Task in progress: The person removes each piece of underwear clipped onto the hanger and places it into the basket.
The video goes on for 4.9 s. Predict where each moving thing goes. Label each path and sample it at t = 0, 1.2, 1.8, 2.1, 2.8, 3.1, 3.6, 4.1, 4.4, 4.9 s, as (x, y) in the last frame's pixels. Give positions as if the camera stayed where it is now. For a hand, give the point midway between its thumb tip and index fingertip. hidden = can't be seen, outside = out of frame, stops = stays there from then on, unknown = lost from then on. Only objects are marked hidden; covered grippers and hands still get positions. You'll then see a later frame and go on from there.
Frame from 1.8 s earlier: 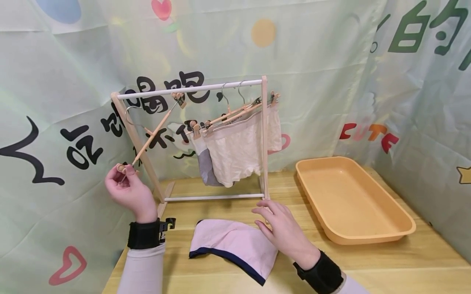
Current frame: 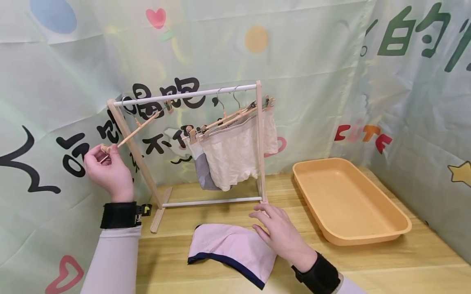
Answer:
left hand: (111, 144) (119, 145) (116, 142) (115, 140) (117, 139) (119, 140) (121, 142) (117, 144) (125, 149) (149, 156)

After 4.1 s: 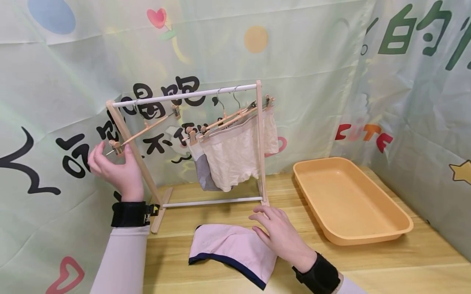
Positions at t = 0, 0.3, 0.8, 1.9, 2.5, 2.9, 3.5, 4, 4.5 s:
left hand: (118, 143) (126, 149) (150, 155) (202, 188) (221, 195) (231, 200) (239, 207) stops
right hand: (256, 225) (256, 225) (256, 224) (256, 224) (257, 223) (257, 223) (253, 233) (247, 249) (246, 255)

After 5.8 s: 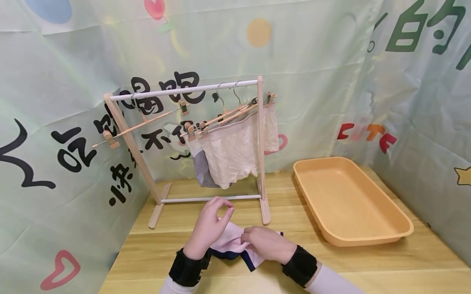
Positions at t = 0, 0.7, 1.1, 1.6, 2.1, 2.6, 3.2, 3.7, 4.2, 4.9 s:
pink underwear with navy trim: (235, 244) (244, 218) (256, 198) (288, 176) (315, 168) (330, 167) (341, 187) (340, 200) (339, 206) (338, 215)
right hand: (249, 249) (257, 213) (274, 193) (308, 171) (337, 161) (353, 160) (359, 177) (350, 188) unknown

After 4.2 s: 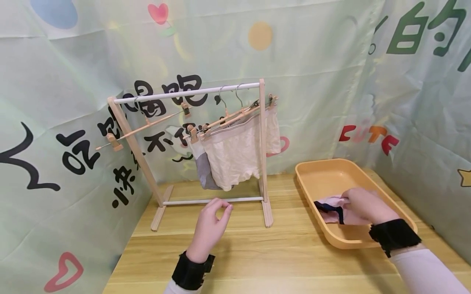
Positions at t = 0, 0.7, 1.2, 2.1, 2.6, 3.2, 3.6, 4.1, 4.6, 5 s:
pink underwear with navy trim: (342, 208) (341, 216) (348, 218) stops
left hand: (236, 209) (236, 209) (236, 209) (238, 210) (239, 211) (240, 211) (241, 212) (233, 208) (214, 188) (190, 153)

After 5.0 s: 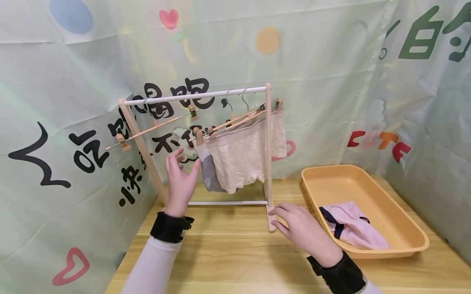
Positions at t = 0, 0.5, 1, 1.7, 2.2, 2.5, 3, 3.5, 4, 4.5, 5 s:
wooden clip hanger: (232, 120) (232, 120) (232, 121) (232, 120) (231, 120) (230, 120) (222, 113) (210, 111) (212, 115) (210, 115) (199, 111)
gray underwear with white waistband: (209, 169) (209, 169) (209, 169) (210, 170) (209, 171) (207, 170) (203, 165) (200, 157) (200, 160) (199, 160) (196, 157)
left hand: (195, 155) (199, 135) (202, 135) (206, 135) (206, 134) (204, 132) (194, 130) (182, 131) (183, 132) (181, 132) (173, 128)

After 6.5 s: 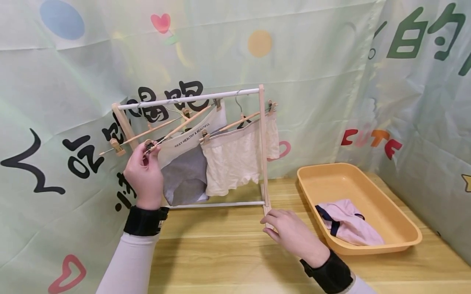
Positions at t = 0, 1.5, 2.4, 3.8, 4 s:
wooden clip hanger: (185, 123) (190, 156) (197, 175) (225, 202) (229, 203)
gray underwear with white waistband: (185, 167) (193, 199) (201, 210) (208, 227) (211, 230)
left hand: (159, 145) (164, 178) (175, 191) (197, 207) (199, 208)

